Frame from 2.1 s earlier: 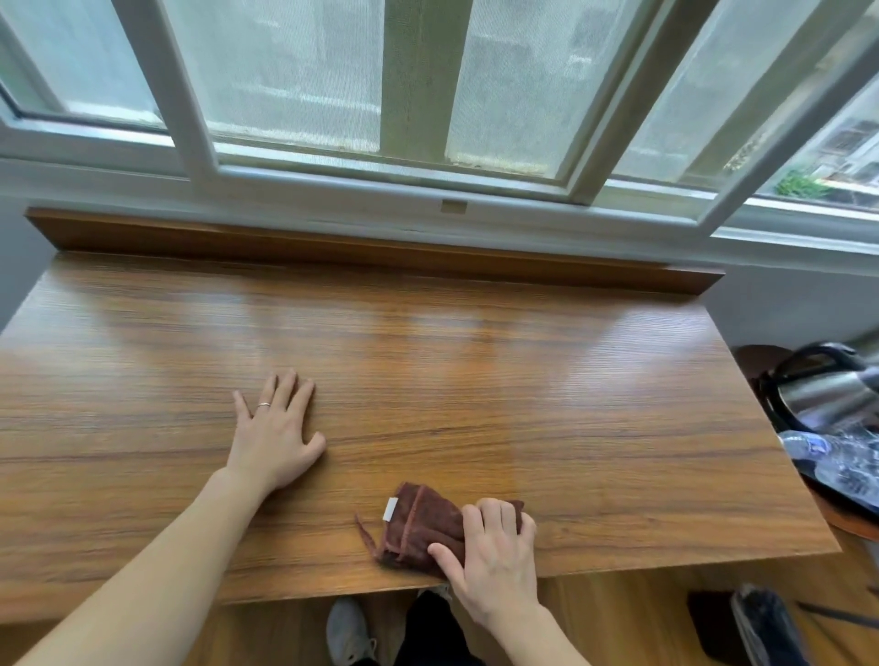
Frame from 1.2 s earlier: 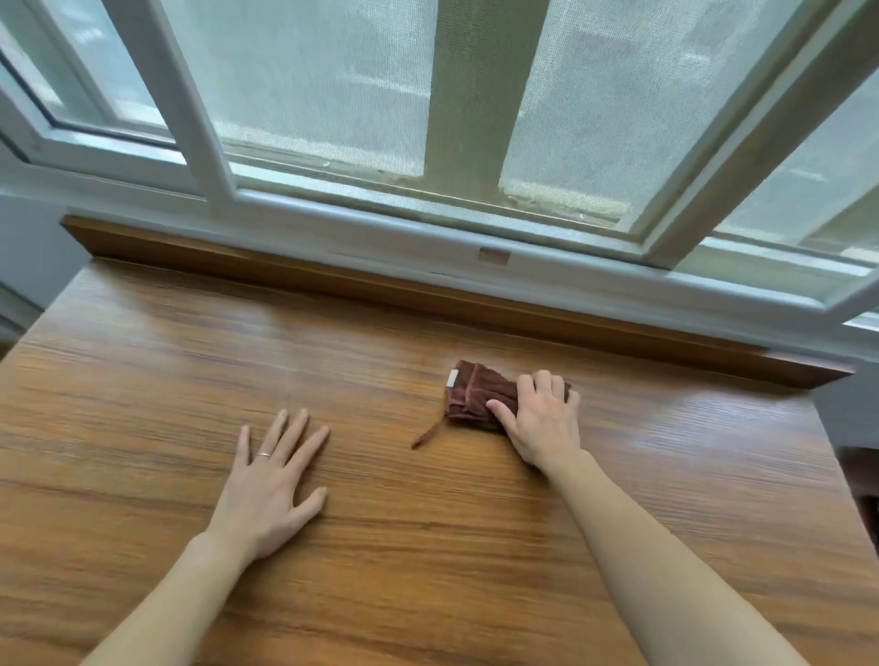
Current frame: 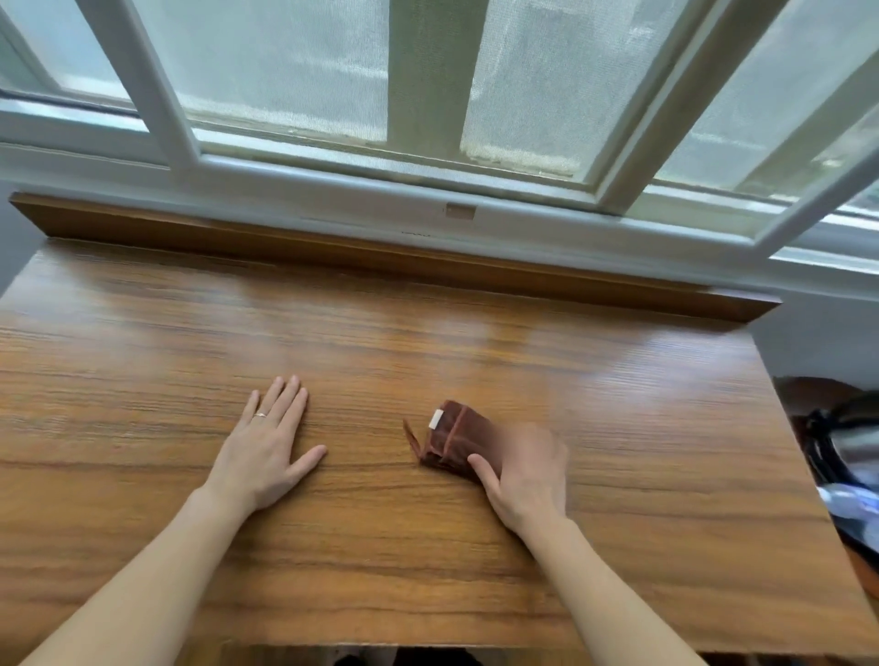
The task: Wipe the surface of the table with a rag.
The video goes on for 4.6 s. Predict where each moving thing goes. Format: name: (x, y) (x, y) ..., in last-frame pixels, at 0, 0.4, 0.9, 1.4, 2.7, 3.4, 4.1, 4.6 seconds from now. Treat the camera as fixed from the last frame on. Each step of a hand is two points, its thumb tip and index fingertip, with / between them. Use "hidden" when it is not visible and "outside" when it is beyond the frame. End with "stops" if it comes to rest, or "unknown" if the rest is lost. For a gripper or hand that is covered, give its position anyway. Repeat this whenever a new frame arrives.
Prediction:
folded brown rag: (483, 446) (470, 562) (392, 581) (222, 589) (454, 552) (247, 543) (342, 524) (489, 507)
left hand: (321, 446)/(298, 393) (316, 454)/(293, 403) (276, 468)/(257, 418) (224, 482)/(207, 436) (241, 478)/(234, 427) (237, 477)/(226, 423) (236, 478)/(226, 423) (239, 479)/(236, 423)
right hand: (478, 452)/(509, 449) (460, 573)/(494, 561) (374, 598)/(414, 566) (196, 602)/(256, 553) (441, 547)/(476, 546) (225, 551)/(280, 521) (325, 528)/(371, 507) (476, 507)/(512, 501)

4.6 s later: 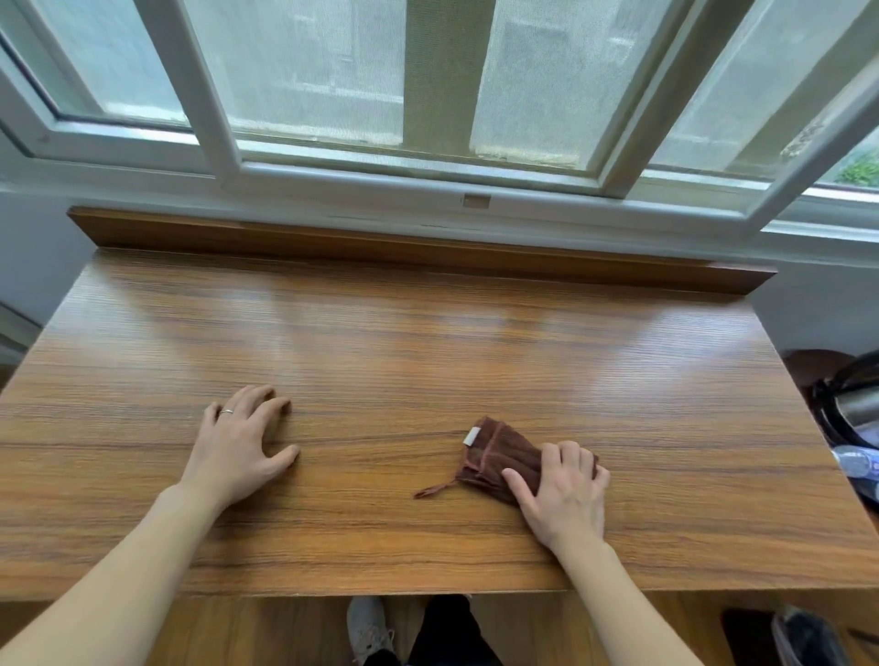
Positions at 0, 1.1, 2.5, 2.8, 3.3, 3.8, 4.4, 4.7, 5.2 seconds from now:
folded brown rag: (522, 467) (324, 479) (443, 436) (367, 438) (383, 430) (513, 412) (392, 413) (350, 408) (409, 393)
left hand: (294, 449)/(284, 404) (287, 428)/(269, 392) (287, 419)/(270, 372) (287, 420)/(275, 371) (288, 421)/(274, 375) (288, 421)/(276, 377) (288, 420)/(277, 373) (287, 419)/(275, 379) (290, 419)/(281, 367)
right hand: (511, 466)/(543, 462) (304, 483)/(347, 462) (427, 433)/(462, 434) (350, 438)/(389, 434) (370, 429)/(407, 423) (501, 407)/(532, 409) (378, 413)/(415, 411) (331, 409)/(372, 403) (397, 392)/(431, 390)

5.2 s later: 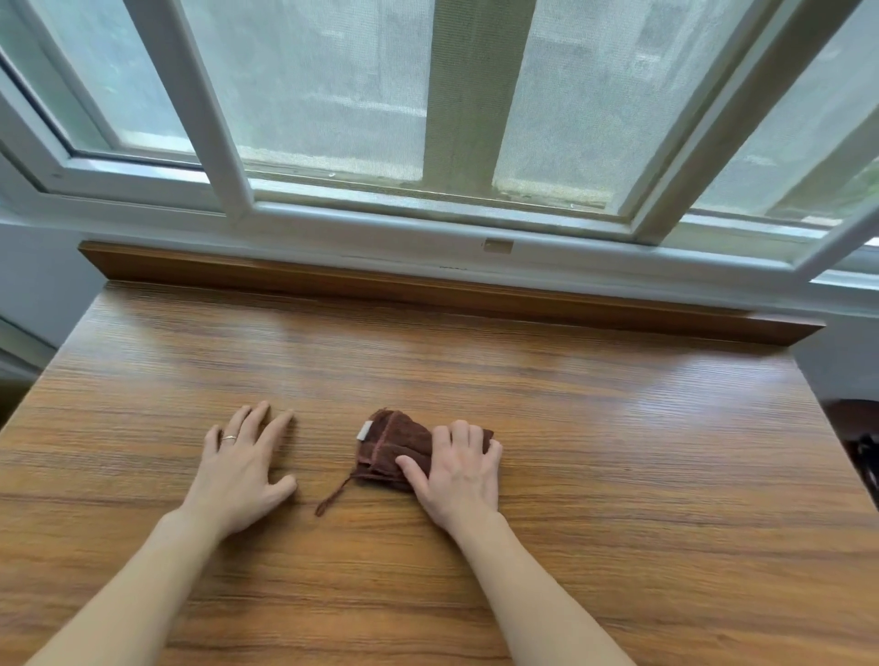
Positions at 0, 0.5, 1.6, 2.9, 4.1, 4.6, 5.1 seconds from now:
folded brown rag: (419, 452) (532, 442) (381, 431) (390, 417) (532, 389) (427, 381) (423, 377)
left hand: (290, 477)/(285, 416) (301, 467)/(308, 402) (303, 466)/(310, 402) (326, 442)/(308, 376) (357, 422)/(331, 361) stops
right hand: (406, 452)/(442, 448) (519, 439)/(551, 445) (367, 433)/(405, 425) (370, 417)/(406, 411) (519, 384)/(548, 391) (411, 377)/(443, 378) (409, 374)/(441, 372)

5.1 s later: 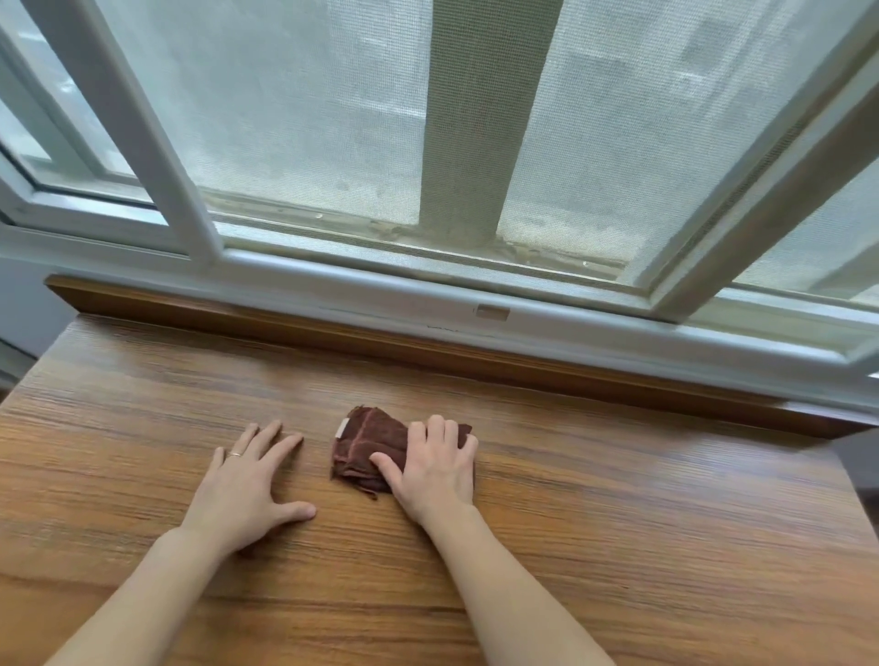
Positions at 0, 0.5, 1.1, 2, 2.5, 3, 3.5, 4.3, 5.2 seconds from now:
folded brown rag: (397, 452) (531, 443) (429, 418) (460, 402) (563, 420) (562, 421) (560, 447) (567, 652) outside
left hand: (319, 502)/(300, 423) (323, 507)/(297, 408) (321, 504)/(296, 405) (323, 506)/(299, 406) (326, 507)/(305, 408) (445, 494)/(424, 420) (442, 493)/(425, 425) (464, 644)/(446, 547) (499, 649)/(468, 552)
right hand: (380, 450)/(420, 444) (518, 436)/(553, 446) (413, 409)/(449, 413) (448, 392)/(482, 390) (554, 411)/(584, 417) (554, 412)/(583, 408) (554, 446)/(578, 449) (557, 657)/(593, 652) outside

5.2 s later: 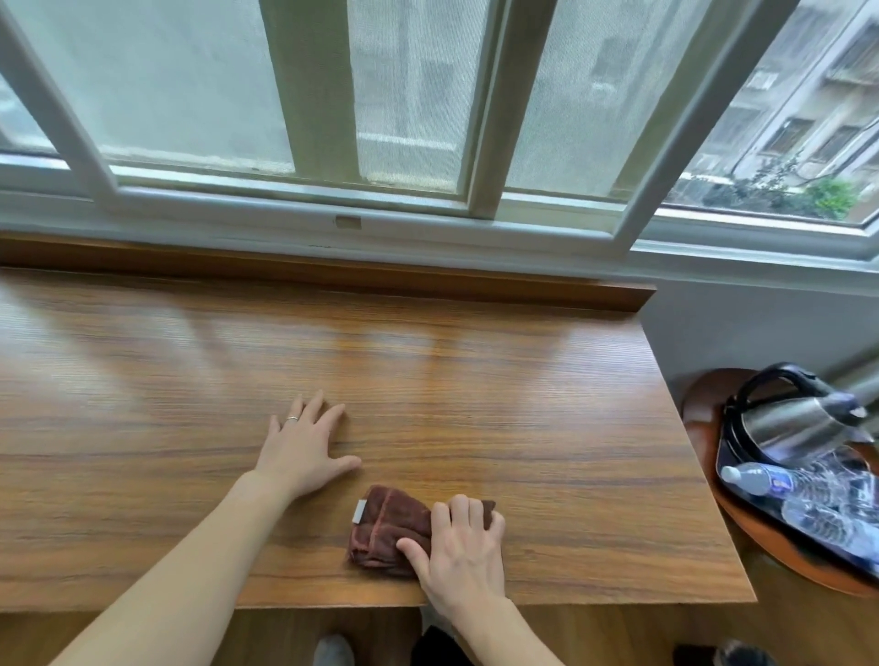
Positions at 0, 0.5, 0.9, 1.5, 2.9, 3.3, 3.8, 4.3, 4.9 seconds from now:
folded brown rag: (418, 531) (440, 470) (449, 395) (461, 327) (473, 415) (476, 486) (478, 537) (485, 446) (503, 338)
left hand: (362, 456)/(341, 400) (378, 420)/(354, 372) (381, 410)/(362, 352) (388, 382)/(362, 338) (388, 414)/(365, 375) (391, 431)/(375, 383) (410, 418)/(396, 372) (411, 396)/(394, 358) (414, 382)/(393, 347)
right hand: (408, 531)/(442, 527) (430, 466)/(462, 463) (440, 390)/(467, 393) (453, 321)/(477, 326) (463, 415)/(490, 416) (467, 486)/(495, 484) (466, 542)/(496, 531) (477, 442)/(505, 443) (493, 334)/(515, 338)

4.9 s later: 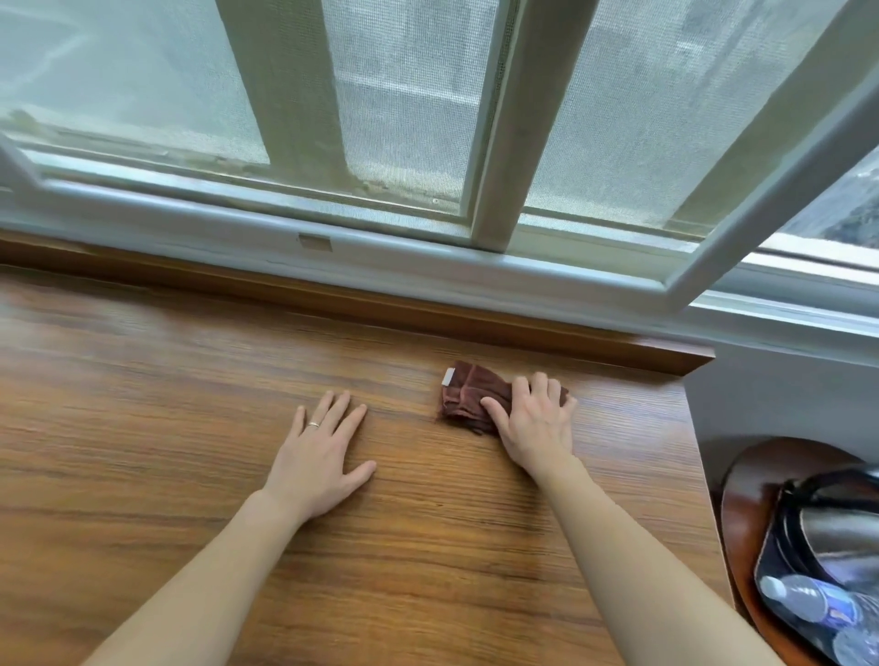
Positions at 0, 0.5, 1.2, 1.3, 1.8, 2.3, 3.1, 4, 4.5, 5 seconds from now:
folded brown rag: (501, 400) (511, 374) (507, 393) (503, 408) (482, 531) (465, 657) (496, 611) (556, 396) (560, 384) (557, 473)
left hand: (375, 459)/(362, 400) (379, 456)/(372, 395) (378, 472)/(369, 415) (375, 481)/(366, 421) (357, 531)/(352, 462) (346, 588)/(347, 510) (426, 526)/(412, 466) (438, 480)/(417, 423) (444, 479)/(436, 417) (456, 532)/(449, 460)
right hand: (489, 395)/(518, 398) (501, 368)/(530, 365) (495, 393)/(525, 397) (493, 410)/(523, 414) (470, 535)/(505, 533) (452, 660)/(490, 662) (486, 610)/(523, 607) (546, 392)/(574, 393) (549, 386)/(576, 387) (547, 475)/(575, 480)

